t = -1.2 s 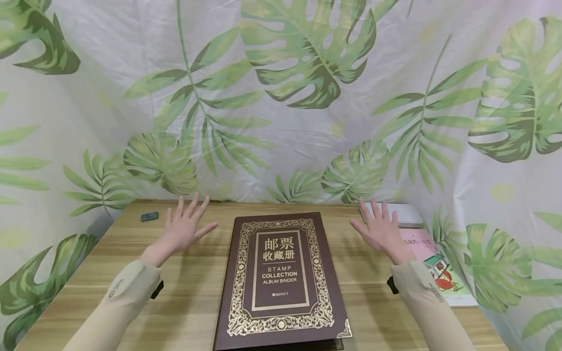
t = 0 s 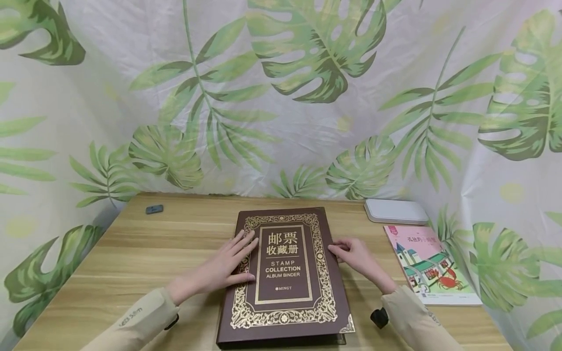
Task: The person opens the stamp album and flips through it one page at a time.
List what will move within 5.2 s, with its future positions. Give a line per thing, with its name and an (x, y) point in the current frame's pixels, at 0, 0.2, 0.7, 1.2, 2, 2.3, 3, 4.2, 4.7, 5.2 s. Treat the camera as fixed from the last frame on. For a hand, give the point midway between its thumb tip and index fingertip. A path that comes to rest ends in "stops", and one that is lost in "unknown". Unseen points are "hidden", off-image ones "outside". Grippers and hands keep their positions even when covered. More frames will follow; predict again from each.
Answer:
maroon stamp album binder: (284, 273) (284, 273) (280, 267) (271, 263) (270, 265) (270, 265) (262, 274) hidden hidden hidden
left hand: (247, 255) (249, 259) (244, 258) (240, 251) (275, 190) (276, 188) (225, 177) unknown
right hand: (318, 244) (319, 241) (315, 226) (296, 213) (276, 206) (274, 206) (296, 232) unknown

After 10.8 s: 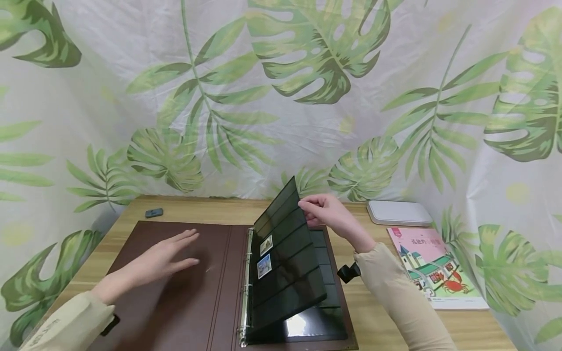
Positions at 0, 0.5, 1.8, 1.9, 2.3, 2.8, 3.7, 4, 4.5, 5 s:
left hand: (191, 246) (259, 221) (188, 213) (180, 217) (154, 240) unknown
right hand: (289, 204) (272, 202) (295, 233) (298, 235) (302, 240) stops

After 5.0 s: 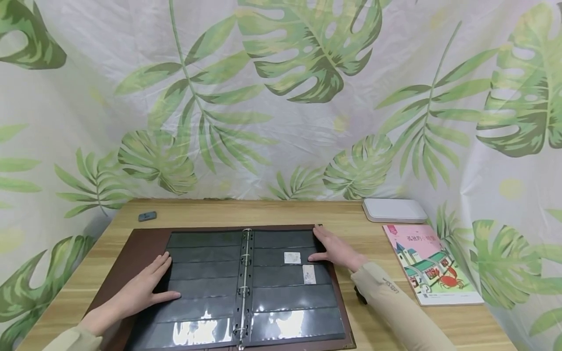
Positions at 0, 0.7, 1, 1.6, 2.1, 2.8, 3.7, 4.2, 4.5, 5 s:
right hand: (301, 242) (298, 244) (298, 243) (309, 242) (316, 251) (305, 225) (273, 201) (257, 201) (251, 202) (259, 211)

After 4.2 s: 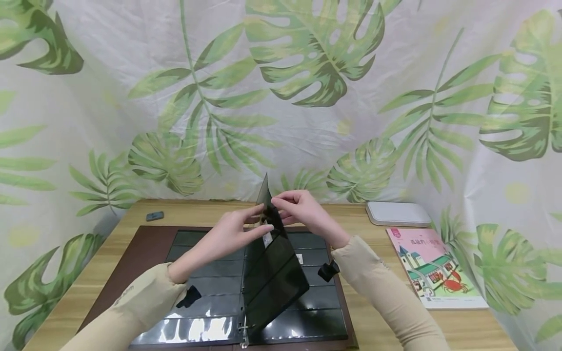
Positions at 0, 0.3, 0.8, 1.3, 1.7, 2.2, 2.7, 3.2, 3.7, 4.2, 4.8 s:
left hand: (259, 214) (261, 210) (230, 205) (179, 218) (155, 239) (154, 259) (159, 267) (172, 272) stops
right hand: (262, 201) (256, 202) (263, 211) (291, 236) (297, 243) (301, 245) (303, 246) (302, 247) (301, 248) (301, 248) (312, 242)

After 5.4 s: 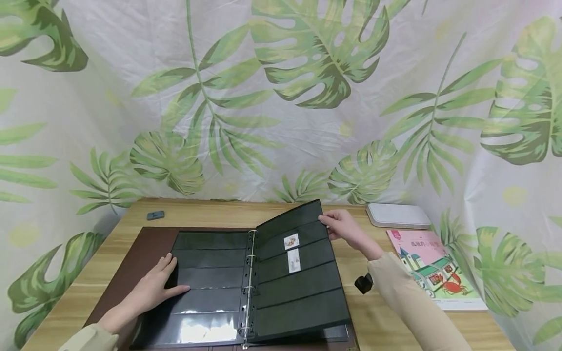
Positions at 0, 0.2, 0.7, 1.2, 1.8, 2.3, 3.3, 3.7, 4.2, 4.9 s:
right hand: (310, 223) (308, 213) (284, 201) (268, 196) (254, 196) (274, 212) (303, 249) stops

